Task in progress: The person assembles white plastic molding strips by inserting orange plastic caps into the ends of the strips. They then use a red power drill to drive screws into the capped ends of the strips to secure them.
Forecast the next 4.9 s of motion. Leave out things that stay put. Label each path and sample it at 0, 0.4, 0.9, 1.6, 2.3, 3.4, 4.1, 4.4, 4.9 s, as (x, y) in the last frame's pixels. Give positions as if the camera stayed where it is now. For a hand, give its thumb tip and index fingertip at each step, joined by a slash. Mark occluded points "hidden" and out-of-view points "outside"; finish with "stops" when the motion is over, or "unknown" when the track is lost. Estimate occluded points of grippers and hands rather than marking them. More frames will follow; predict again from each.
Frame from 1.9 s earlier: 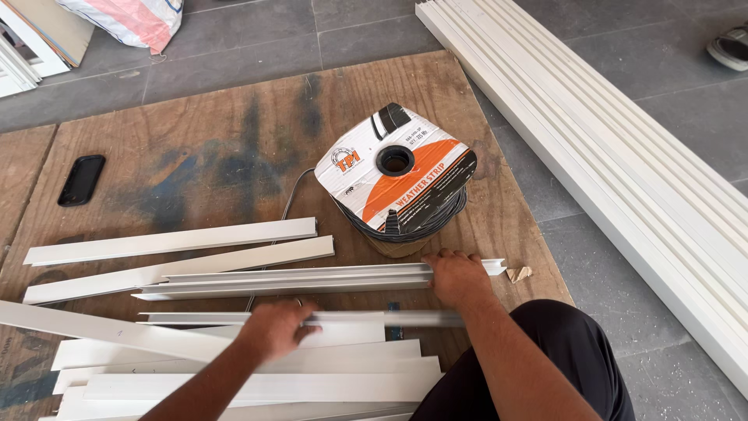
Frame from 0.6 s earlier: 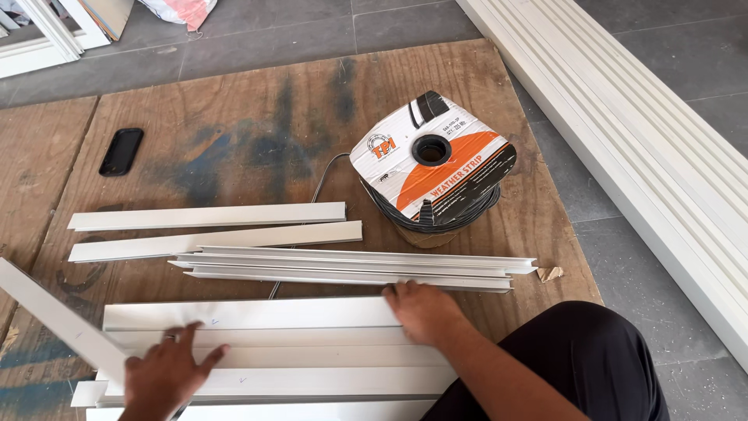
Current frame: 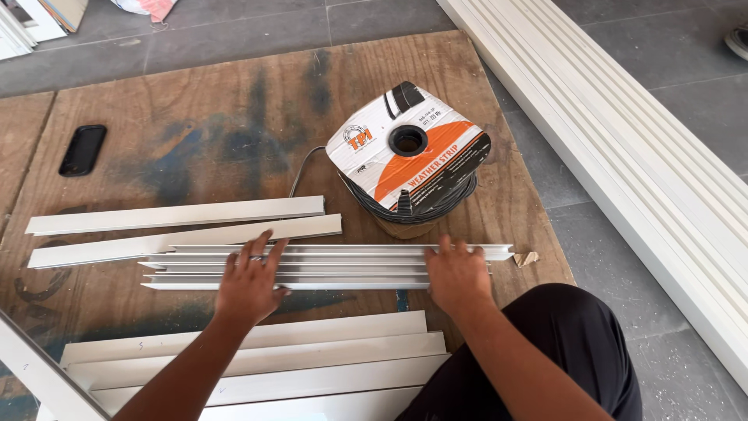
white molding strip: (286, 284) (297, 287) (322, 296) (313, 288) stops
white channel strip: (257, 360) (257, 360) (257, 360) (257, 360) (254, 372) (271, 307) (261, 295) (274, 280) (278, 288)
wide white molding strip: (269, 387) (269, 387) (269, 387) (269, 387) (269, 387) (269, 387) outside (252, 403) (217, 375)
left hand: (287, 293)/(281, 238) (319, 323)/(317, 298) (299, 296)/(296, 286) (328, 329)/(319, 318) (344, 370)/(334, 345) (300, 346)/(298, 315) (308, 420)/(317, 369) (299, 397)/(307, 374) (277, 334)/(290, 331)
right hand: (439, 288)/(438, 259) (408, 279)/(414, 261) (426, 308)/(411, 266) (424, 291)/(421, 257) (423, 278)/(422, 264) (421, 302)/(423, 287) (421, 291)/(416, 267) (412, 285)/(421, 266) (402, 340)/(393, 312)

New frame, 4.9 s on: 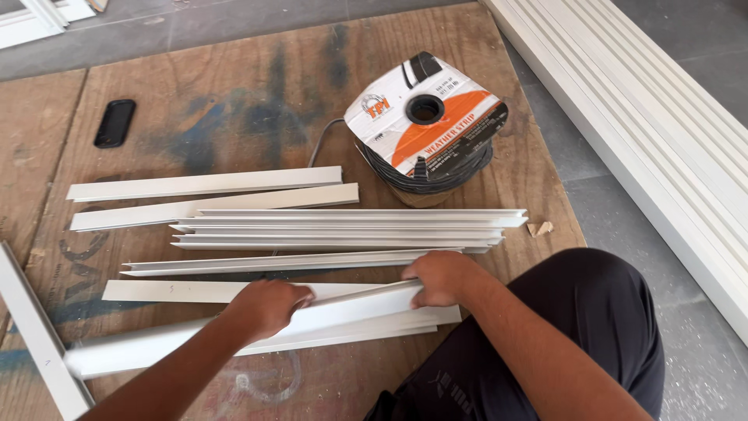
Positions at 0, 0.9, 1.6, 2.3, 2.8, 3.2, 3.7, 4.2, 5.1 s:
bundle of white molding strips: (348, 229) (331, 239) (328, 246) (337, 253) (353, 271) (396, 248) (648, 193) outside (699, 344)
wide white molding strip: (245, 327) (299, 269) (296, 275) hidden hidden hidden hidden hidden hidden
left hand: (297, 303)/(309, 301) (303, 272)/(302, 242) (323, 321)/(322, 277) (332, 316)/(318, 259) (355, 312)/(370, 237) (368, 284)/(377, 206) (632, 273)/outside outside outside
right hand: (414, 310)/(406, 284) (437, 274)/(431, 242) (431, 286)/(419, 216) (440, 291)/(420, 220) (442, 309)/(422, 236) (488, 290)/(455, 205) outside outside outside

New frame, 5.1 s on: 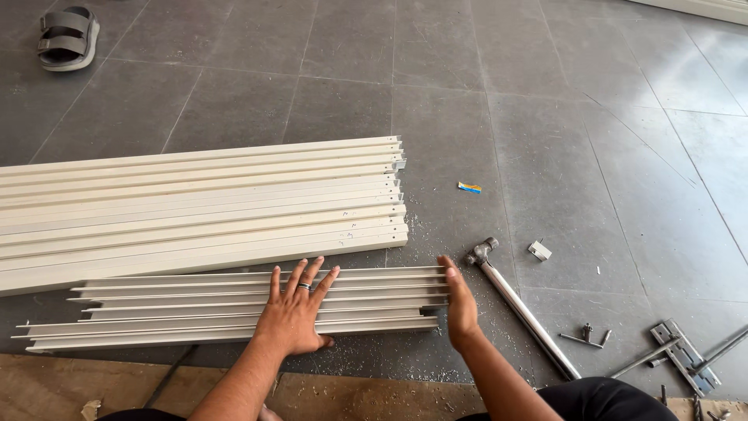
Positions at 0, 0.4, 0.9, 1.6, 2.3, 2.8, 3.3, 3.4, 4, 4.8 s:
bundle of white molding strips: (240, 308) (234, 308) (230, 306) (314, 294) (310, 298) (305, 297) (309, 303) (311, 300) (282, 296) (259, 295)
left hand: (331, 348)/(333, 269) (332, 348)/(339, 270) (335, 340)/(347, 265) (378, 326)/(376, 258) (122, 406)/(108, 401) outside outside outside (101, 302)/(88, 303) (111, 312)/(100, 321)
right hand: (451, 271)/(443, 258) (434, 269)/(428, 257) (458, 256)/(429, 254) (475, 266)/(468, 259) (422, 277)/(433, 254) (364, 355)/(359, 300) (373, 337)/(370, 302) (372, 335)/(371, 299) (273, 320)/(281, 269) (278, 320)/(279, 270)

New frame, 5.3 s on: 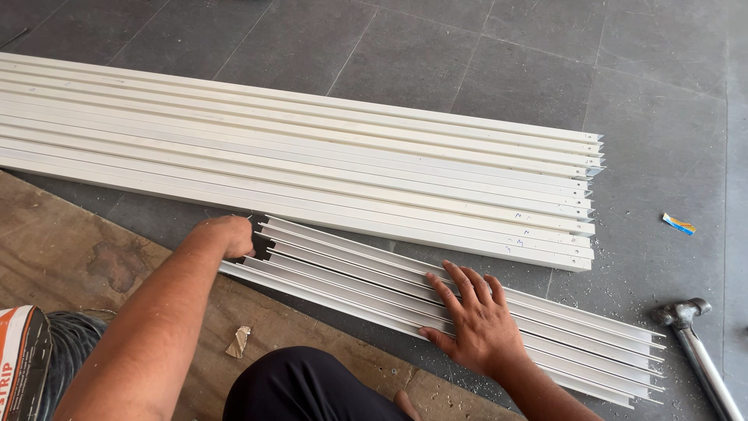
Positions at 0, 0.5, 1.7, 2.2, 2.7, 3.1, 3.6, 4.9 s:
bundle of white molding strips: (444, 308) (449, 316) outside stops
left hand: (252, 252)/(244, 245) (243, 229)/(231, 244) outside unknown

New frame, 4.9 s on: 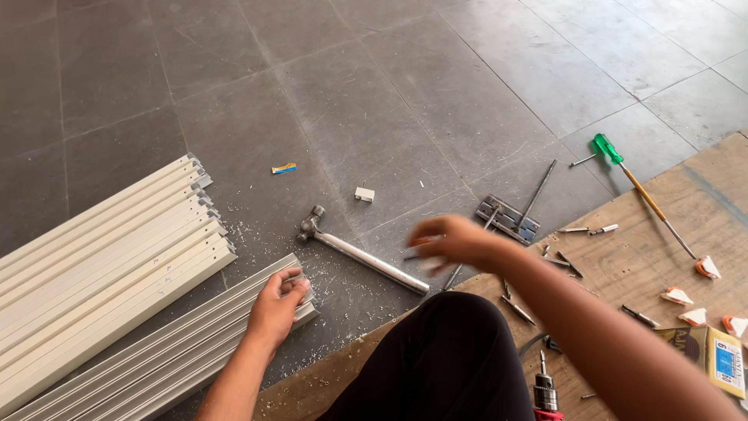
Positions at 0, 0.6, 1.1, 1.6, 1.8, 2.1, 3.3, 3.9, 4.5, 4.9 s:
handful of orange and white caps: (707, 316) (707, 316) (707, 316) (668, 301) (667, 287) (589, 236) (735, 342) (677, 322) (671, 326) (682, 328)
yellow screw box: (707, 360) (707, 360) (707, 360) (707, 360) (707, 360) (707, 360) (709, 399) (687, 393) stops
left hand: (305, 284)/(300, 273) (365, 256)/(360, 245) (525, 241)/(505, 232) (498, 247)/(476, 235) (495, 248)/(474, 236) (477, 222)/(464, 221) (515, 264)/(500, 249) (505, 264)/(488, 255) stops
right hand: (422, 254)/(417, 248) (663, 239)/(678, 228) (679, 282)/(694, 286) (652, 303)/(655, 284) (657, 297)/(655, 279) (575, 255)/(570, 235) (691, 381)/(682, 360) (666, 346)/(676, 313) (669, 333)/(656, 311) (682, 338)/(669, 318)

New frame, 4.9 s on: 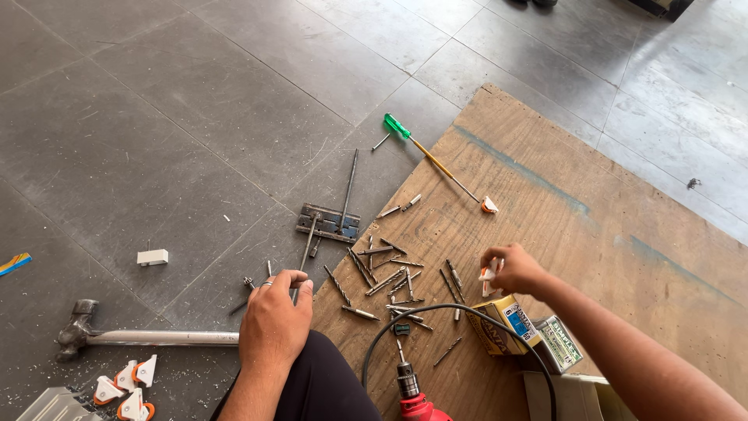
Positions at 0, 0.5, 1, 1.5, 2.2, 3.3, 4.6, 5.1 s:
bundle of white molding strips: (53, 407) (53, 407) (53, 407) (53, 407) (53, 407) outside outside outside
handful of orange and white caps: (491, 275) (482, 265) (481, 267) (458, 259) (123, 414) stops
left hand: (308, 283)/(301, 282) (305, 285)/(297, 277) outside outside outside outside outside outside
right hand: (493, 283)/(482, 268) (481, 271)/(483, 260) (489, 273)/(487, 262) (457, 258)/(459, 252) (143, 361)/(147, 335) (178, 361)/(173, 355) outside outside

